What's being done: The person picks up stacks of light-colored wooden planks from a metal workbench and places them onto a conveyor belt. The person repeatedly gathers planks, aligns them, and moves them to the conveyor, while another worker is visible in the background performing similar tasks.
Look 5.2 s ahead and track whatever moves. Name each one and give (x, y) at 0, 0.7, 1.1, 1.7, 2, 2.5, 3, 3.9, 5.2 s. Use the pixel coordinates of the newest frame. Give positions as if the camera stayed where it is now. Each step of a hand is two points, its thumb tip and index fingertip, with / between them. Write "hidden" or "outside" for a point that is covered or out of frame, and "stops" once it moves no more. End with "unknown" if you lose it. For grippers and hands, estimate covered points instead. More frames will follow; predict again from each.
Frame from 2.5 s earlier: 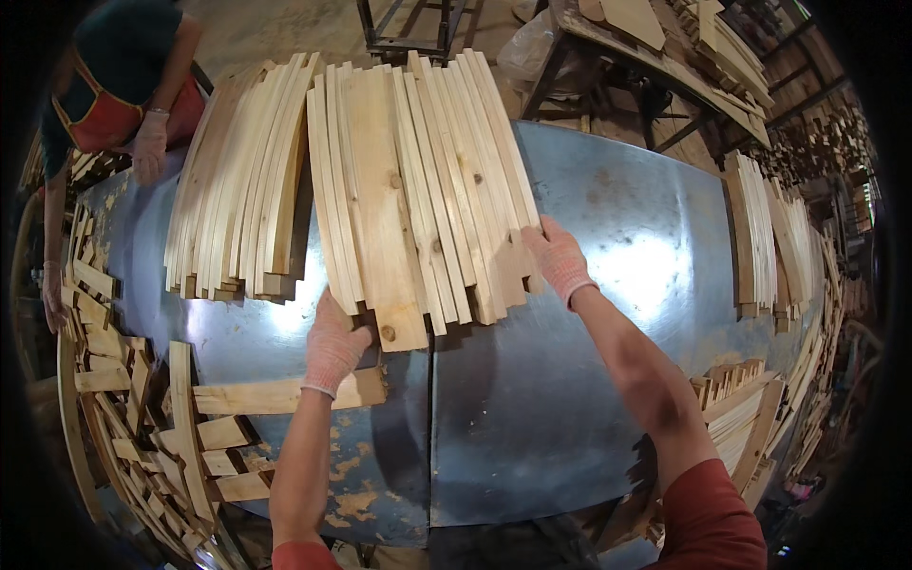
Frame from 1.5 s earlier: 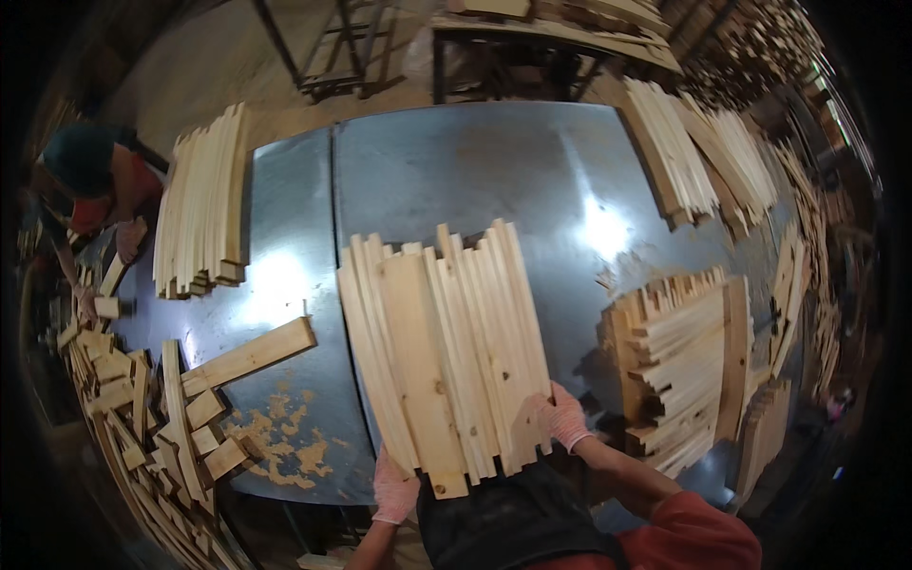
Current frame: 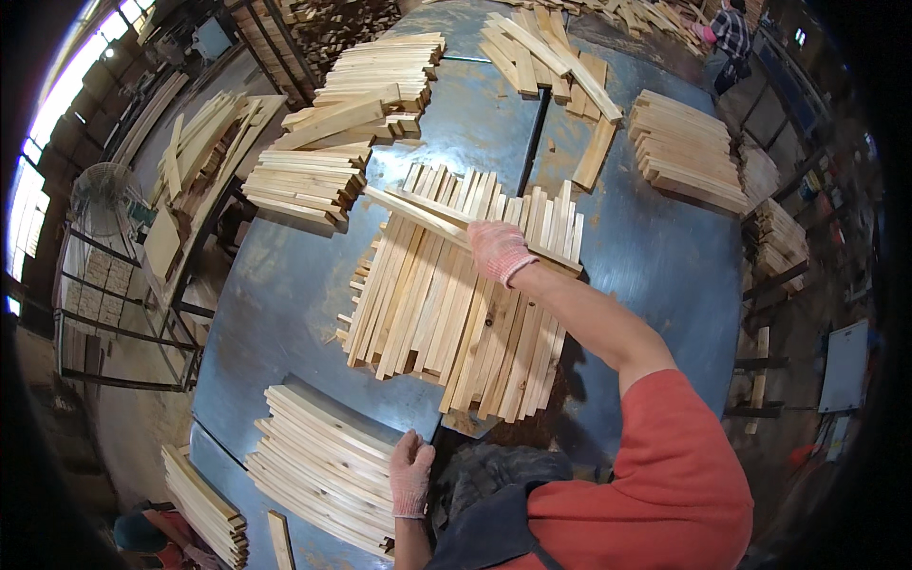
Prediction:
bundle of pale knotty wooden slats: (331, 467) (335, 469) (337, 472) (353, 463) (355, 464) (364, 464) (351, 515) outside hidden
wide pale wooden planks: (470, 231) (476, 201) (461, 202) (488, 199) stops
left hand: (430, 448)/(421, 436) (430, 468)/(417, 458) (414, 504)/(403, 500) (351, 528)/(338, 532) (336, 511)/(327, 512) (334, 512)/(338, 502) outside outside unknown
right hand: (483, 248)/(483, 241) (488, 208)/(478, 190) (492, 216)/(489, 179) (350, 390)/(340, 359) (354, 415)/(352, 389) (362, 433)/(366, 425) (351, 471)/(348, 469) outside unknown

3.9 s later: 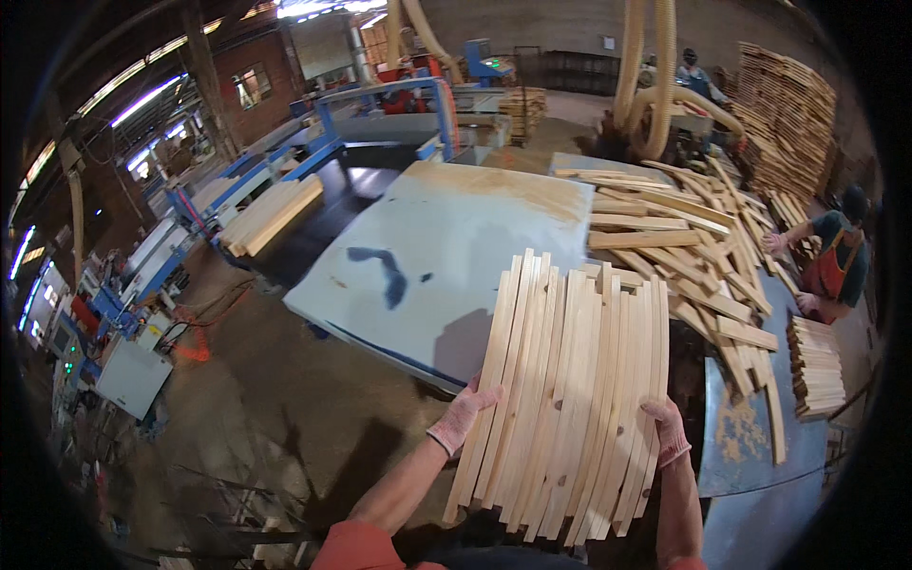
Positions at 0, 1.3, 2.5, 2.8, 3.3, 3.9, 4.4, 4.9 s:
bundle of pale knotty wooden slats: (567, 399) (372, 253) (314, 228) (315, 211) hidden hidden hidden hidden
left hand: (500, 391)/(501, 373) (341, 231)/(330, 221) (298, 212)/(298, 207) (305, 244)/(319, 241) (368, 422)/(370, 427) (391, 514)/(392, 510) outside outside
right hand: (649, 406)/(641, 387) (399, 237)/(407, 237) (310, 245)/(318, 242) (289, 311)/(288, 314) (330, 493)/(337, 498) (319, 556)/(322, 560) outside unknown

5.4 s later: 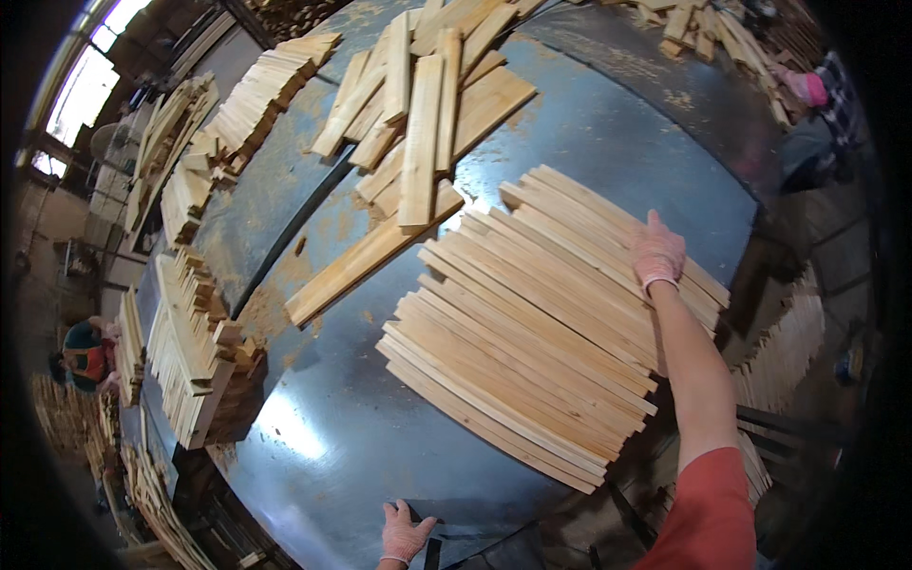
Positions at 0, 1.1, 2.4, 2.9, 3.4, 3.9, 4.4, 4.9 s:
broad bundle of tan wooden slats: (549, 321) (388, 465) (313, 521) (303, 532) (291, 560) outside outside outside
left hand: (435, 519)/(397, 499) (370, 520)/(365, 512) (272, 522)/(274, 515) (282, 543)/(291, 536) outside outside outside unknown
right hand: (640, 231)/(660, 217) (488, 410)/(513, 404) (387, 516)/(390, 500) (356, 537)/(367, 521) (336, 557)/(344, 550) outside outside outside

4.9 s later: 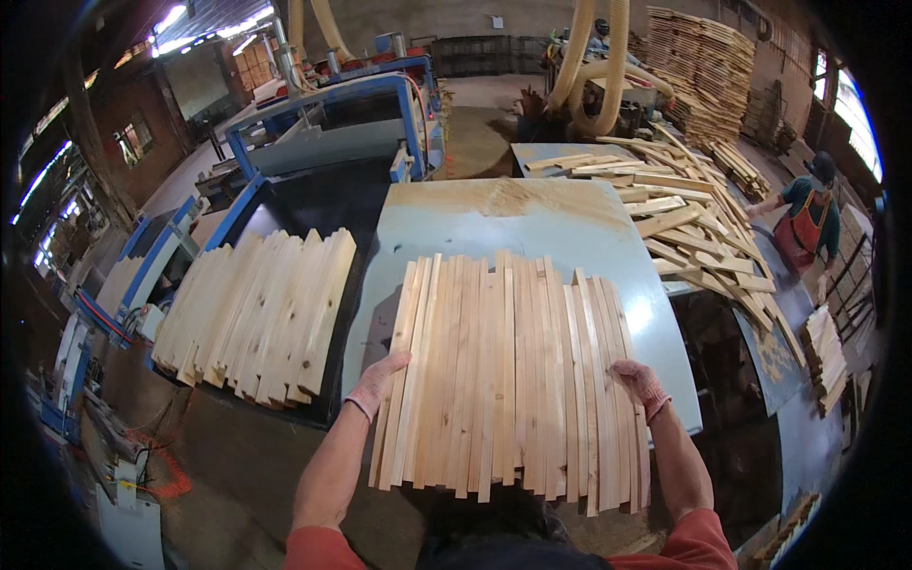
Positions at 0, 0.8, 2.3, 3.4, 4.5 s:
bundle of pale knotty wooden slats: (285, 313) (285, 313) (279, 312) (321, 194) (321, 194)
broad bundle of tan wooden slats: (510, 378) (496, 317) (522, 315) stops
left hand: (413, 353)/(423, 354) (417, 313)/(405, 320) (170, 329)/(149, 318) (302, 470)/(301, 473) (286, 395)/(315, 397)
right hand: (625, 365)/(617, 366) (616, 305)/(617, 320) (369, 322)/(385, 313) (351, 364)/(368, 354) (375, 368)/(398, 346)

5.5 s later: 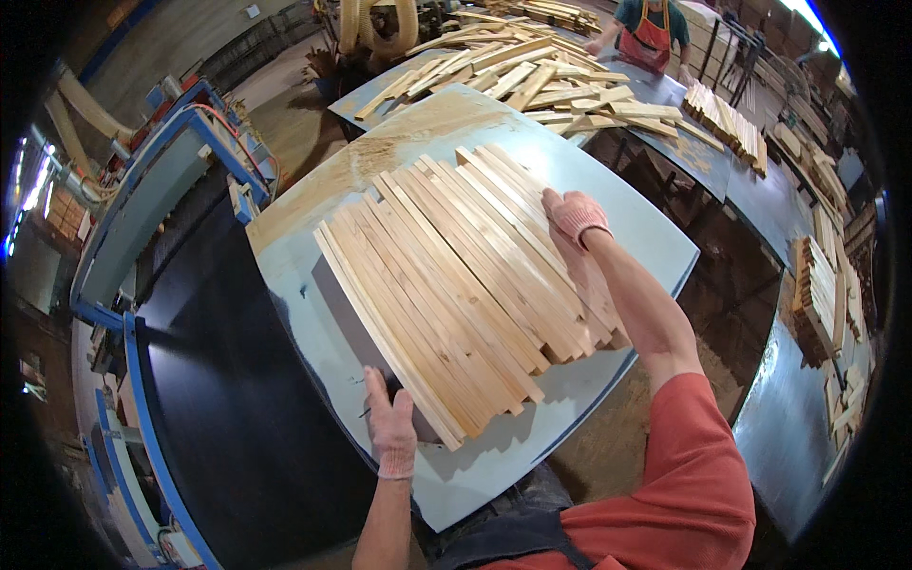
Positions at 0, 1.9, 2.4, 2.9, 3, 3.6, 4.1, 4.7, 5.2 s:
broad bundle of tan wooden slats: (463, 285) (207, 489) hidden hidden hidden hidden hidden hidden hidden
bundle of cream and tan wooden slats: (727, 125) (727, 125) (727, 125) (727, 125) (727, 125) (727, 125) (727, 125) (727, 125) (735, 149)
left hand: (405, 395)/(369, 370) (206, 520)/(201, 500) (597, 473)/(599, 461) (667, 368)/(654, 365) (696, 348)/(682, 343) (732, 287)/(720, 284) (753, 231)/(746, 235) (712, 136)/(701, 136) (709, 134)/(693, 130)
right hand: (551, 193)/(567, 211) (305, 536)/(313, 529) (647, 475)/(633, 465) (670, 436)/(664, 440) (679, 434)/(673, 438) (735, 352)/(728, 357) (768, 257)/(763, 265) (768, 197)/(773, 207) (764, 176)/(764, 184)

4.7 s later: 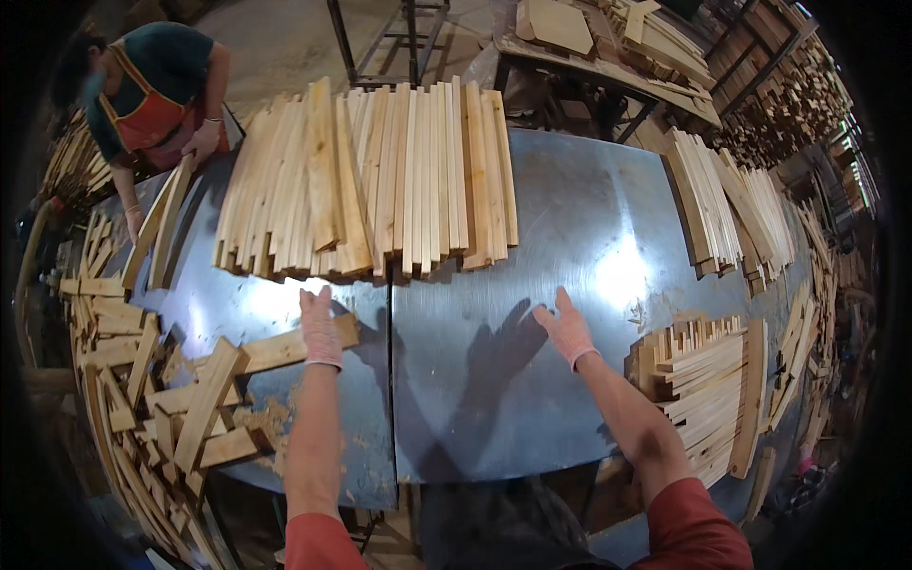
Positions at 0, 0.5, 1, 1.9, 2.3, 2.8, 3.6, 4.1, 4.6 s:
bundle of cream and tan wooden slats: (425, 178) (422, 174) (417, 173) (462, 221) (495, 322) (518, 387) (520, 412) (565, 448) (519, 405)
pair of wide yellowish planks: (332, 174) (332, 174) (351, 176) (383, 225) (415, 314) (414, 394) (414, 400) (668, 435) (747, 403)
left hand: (323, 291)/(312, 288) (323, 267)/(296, 276) (340, 270)/(315, 262) (389, 252)/(354, 243) (431, 377)/(382, 349) (408, 434)/(374, 401) (432, 431)/(398, 394) (602, 511)/(610, 453) (502, 487)/(491, 468)
right hand: (536, 312)/(561, 293) (513, 227)/(524, 226) (506, 218)/(513, 217) (527, 267)/(541, 265) (577, 370)/(574, 373) (557, 444)/(564, 436) (531, 465)/(549, 434) (666, 449)/(672, 427) (742, 410)/(752, 400)

